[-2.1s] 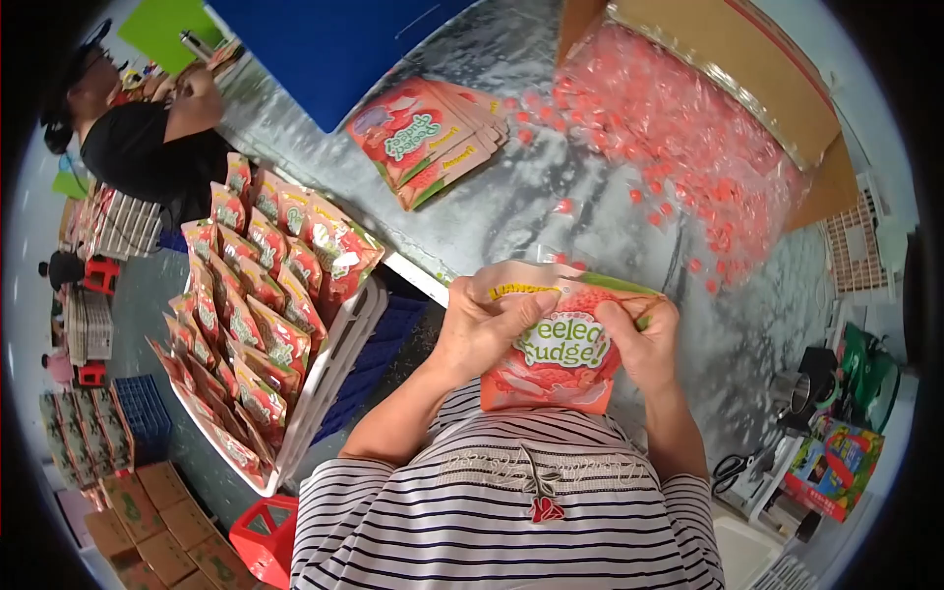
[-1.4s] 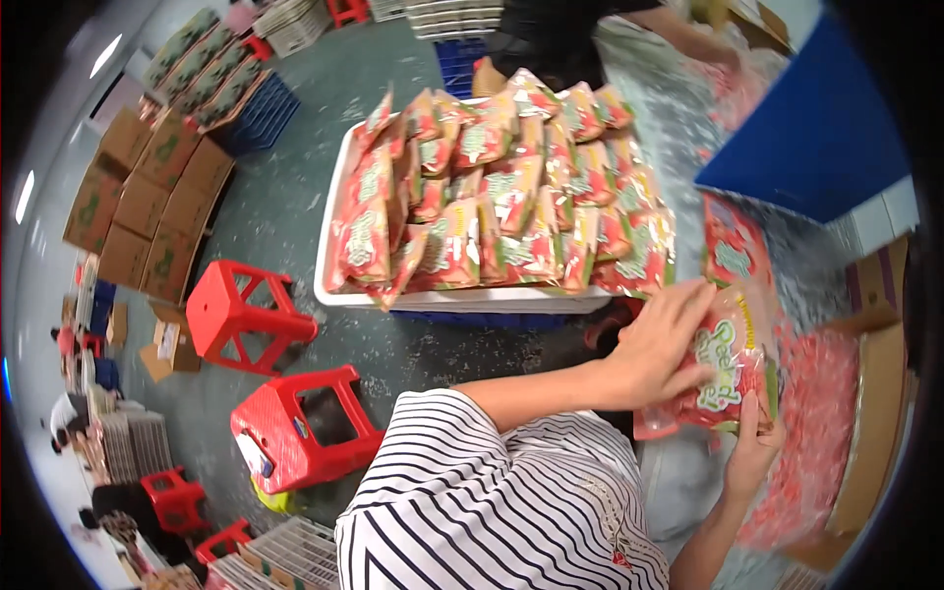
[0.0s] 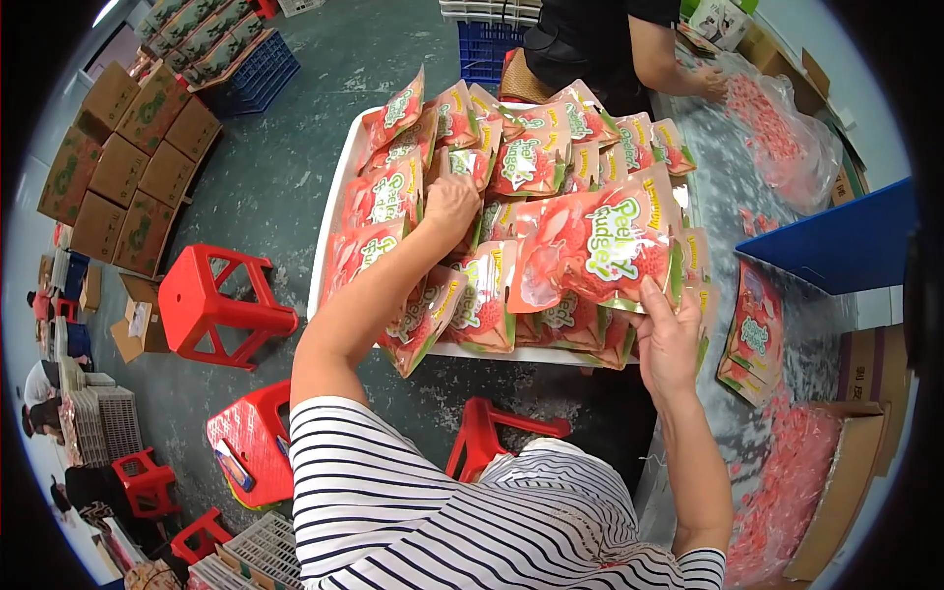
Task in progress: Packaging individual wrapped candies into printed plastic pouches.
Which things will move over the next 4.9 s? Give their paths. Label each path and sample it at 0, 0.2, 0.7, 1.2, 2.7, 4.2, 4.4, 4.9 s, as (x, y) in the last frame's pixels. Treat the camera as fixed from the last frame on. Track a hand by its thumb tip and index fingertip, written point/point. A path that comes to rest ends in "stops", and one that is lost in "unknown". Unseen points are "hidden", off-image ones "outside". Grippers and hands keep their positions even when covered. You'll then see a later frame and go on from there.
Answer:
red printed fudge pouch: (597, 246) (584, 249) (494, 205) hidden hidden hidden hidden hidden
red printed fudge pouch: (755, 327) (755, 327) (755, 327) (755, 327) (691, 461) (675, 484) (684, 490) (680, 492)
left hand: (462, 192)/(454, 190) (455, 187)/(450, 185) (418, 163)/(418, 161) (565, 209)/(566, 193) (662, 505)/(672, 497) (643, 509)/(652, 510) (662, 497)/(674, 497) (667, 486)/(677, 485)
right hand: (649, 282)/(640, 265) (637, 280)/(628, 261) (514, 259)/(520, 242) (657, 461)/(649, 450) (676, 490)/(669, 486) (677, 485)/(678, 479) (711, 488)/(703, 485) (788, 474)/(800, 482)

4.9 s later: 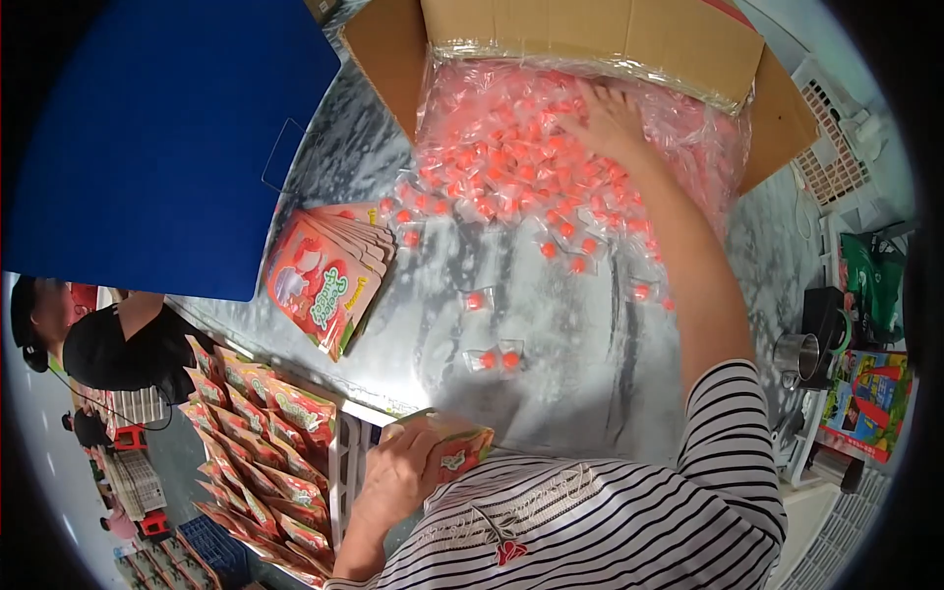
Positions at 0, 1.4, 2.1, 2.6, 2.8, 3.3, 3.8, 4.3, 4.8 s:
red printed fudge pouch: (443, 445) (455, 463) (459, 467) (462, 465) (462, 461) (456, 462) (439, 444) (440, 451) (348, 452)
handful of wrapped red candies: hidden (549, 352) (549, 352) (559, 357) (572, 366) (574, 362) (474, 419) hidden hidden
left hand: (436, 454)/(437, 442) (443, 466)/(444, 458) (446, 467)/(446, 461) (450, 465)/(450, 458) (448, 461)/(449, 454) (454, 469)/(455, 461) (467, 467)/(476, 450) (458, 470)/(461, 462) (322, 485)/(318, 486)
right hand: (557, 118)/(583, 80) (555, 326)/(554, 287) (586, 321)/(589, 290) (554, 379)/(551, 349) (605, 359)/(605, 321) (560, 377)/(561, 363) (473, 421)/(457, 403) (474, 492)/(461, 448) (448, 487)/(436, 456)

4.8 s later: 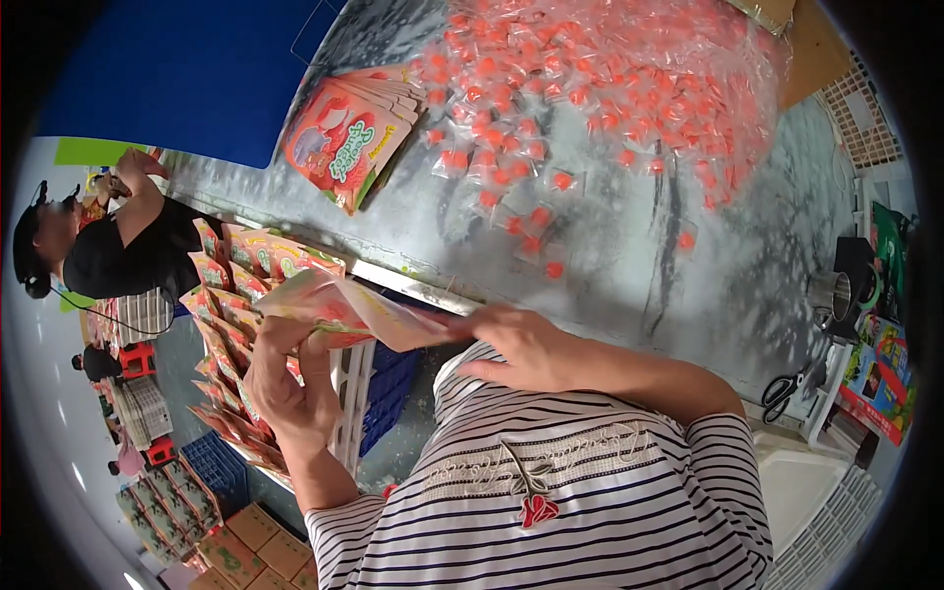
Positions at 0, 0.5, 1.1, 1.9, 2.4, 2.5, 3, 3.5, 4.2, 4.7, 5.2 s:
red printed fudge pouch: (354, 313) (352, 310) (378, 306) (388, 306) (463, 285) (486, 285) (551, 262) (591, 276) (478, 289) (476, 294) (455, 297)
handful of wrapped red candies: (531, 232) (527, 234) (542, 245) (503, 275) (572, 211) (545, 237) (588, 176) hidden hidden hidden hidden
handful of wrapped red candies: hidden hidden hidden hidden hidden hidden hidden (517, 139) (513, 161) (567, 200) (572, 211)
left hand: (316, 333)/(311, 333) (325, 332)/(322, 324) (361, 323)/(354, 318) (378, 323)/(375, 315) (458, 298)/(448, 284) (486, 289)/(472, 277) (553, 270)/(556, 254) (583, 291)/(570, 287) (475, 323)/(461, 328) (463, 335)/(462, 322) (446, 336)/(436, 334)
right hand: (464, 362)/(455, 321) (497, 262)/(492, 216) (550, 214)/(552, 174) (494, 286)/(487, 276) (541, 234)/(543, 213) (528, 264)/(523, 234) (544, 180)/(572, 175) (620, 214)/(619, 184) (501, 183)/(514, 126) (563, 191)/(571, 160) (536, 142)/(521, 131)

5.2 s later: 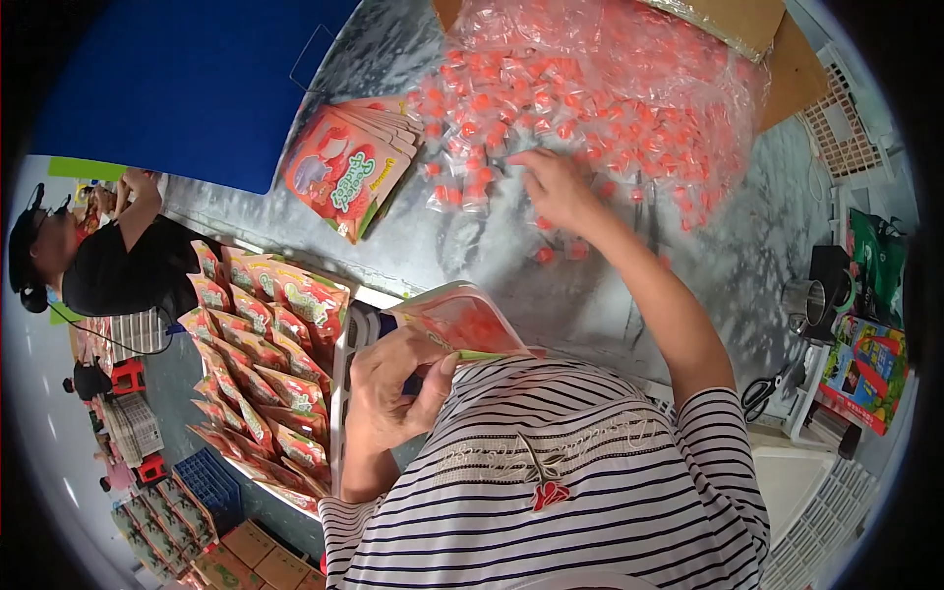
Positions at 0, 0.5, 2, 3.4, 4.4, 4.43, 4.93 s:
red printed fudge pouch: (460, 323) (470, 345) (560, 243) (519, 289) (378, 366) (376, 367) (347, 329)
left hand: (453, 357)/(444, 356) (453, 375)/(450, 373) (559, 290)/(571, 274) (453, 255)/(469, 251) (329, 348)/(337, 330) (320, 354)/(329, 338) (318, 401)/(312, 396)
right hand: (524, 173)/(511, 162) (551, 199)/(548, 180) (604, 307)/(601, 260) (573, 230)/(559, 229) (377, 310)/(371, 307) (375, 310)/(369, 306) (345, 284)/(335, 271)

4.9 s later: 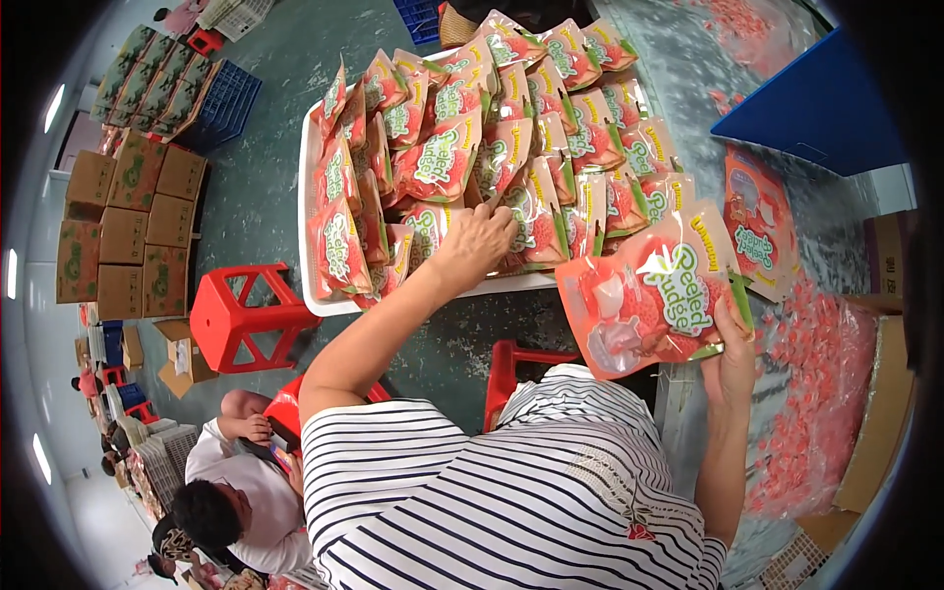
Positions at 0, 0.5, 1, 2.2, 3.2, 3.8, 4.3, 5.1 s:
red printed fudge pouch: (652, 292) (634, 251) (579, 202) hidden hidden hidden hidden hidden
red printed fudge pouch: (758, 226) (758, 226) (758, 226) (761, 229) (749, 453) (730, 465) (727, 451) (736, 433)
left hand: (495, 241)/(497, 231) (466, 238)/(474, 229) (415, 235)/(425, 225) (710, 280)/(730, 267) (699, 443)/(736, 458) (692, 455)/(706, 455) (690, 459)/(698, 462) (727, 407)/(732, 404)
right hand: (719, 302)/(712, 274) (697, 271)/(689, 246) (634, 223)/(625, 198) (689, 436)/(674, 423) (720, 446)/(721, 436) (711, 448)/(706, 450) (702, 438)/(702, 433) (745, 477)/(751, 467)

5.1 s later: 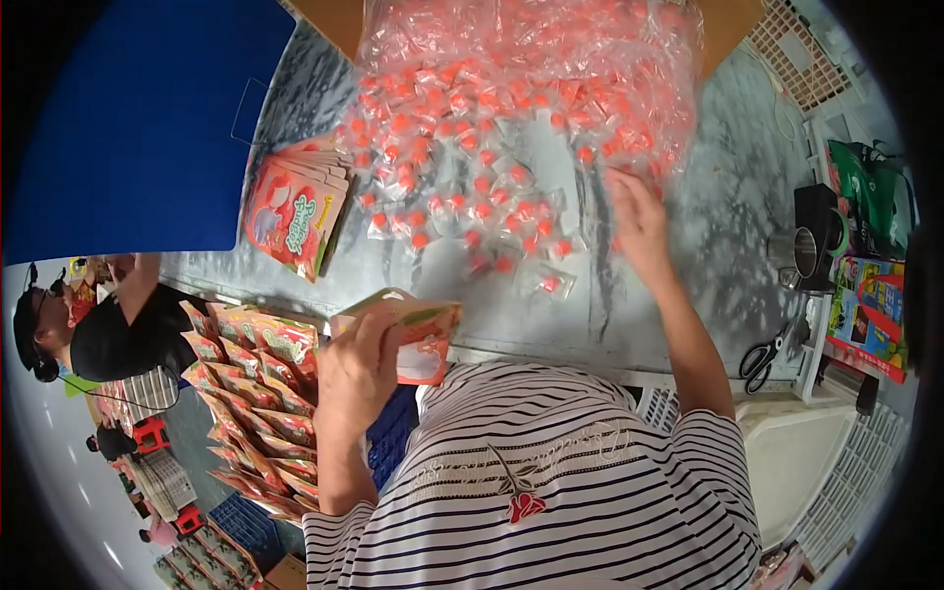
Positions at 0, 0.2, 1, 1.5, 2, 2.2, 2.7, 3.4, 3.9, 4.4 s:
red printed fudge pouch: (406, 336) (391, 341) (418, 333) (451, 316) (459, 303) (469, 313) (373, 331) (360, 341) (376, 337) (426, 320)
handful of wrapped red candies: (534, 229) (534, 229) (562, 244) (488, 277) (485, 265) hidden hidden hidden hidden hidden
handful of wrapped red candies: hidden hidden (486, 197) (486, 197) (486, 197) (486, 197) (486, 197) (483, 193) (489, 196) (555, 182)
left hand: (396, 326)/(391, 322) (372, 333)/(370, 323) (402, 326)/(404, 312) (469, 342)/(475, 318) (484, 326)/(481, 317) (473, 331)/(470, 319) (356, 361)/(355, 357) (339, 353)/(333, 345) (360, 347)/(356, 333) (408, 319)/(403, 308)
right hand: (606, 194)/(600, 176) (613, 248)/(611, 227) (551, 247)/(548, 235) (475, 272)/(484, 268) (459, 215)/(479, 209) (480, 306)/(491, 303) (502, 253)/(472, 228) (465, 234)/(473, 176) (476, 212)/(477, 186) (538, 173)/(545, 169)

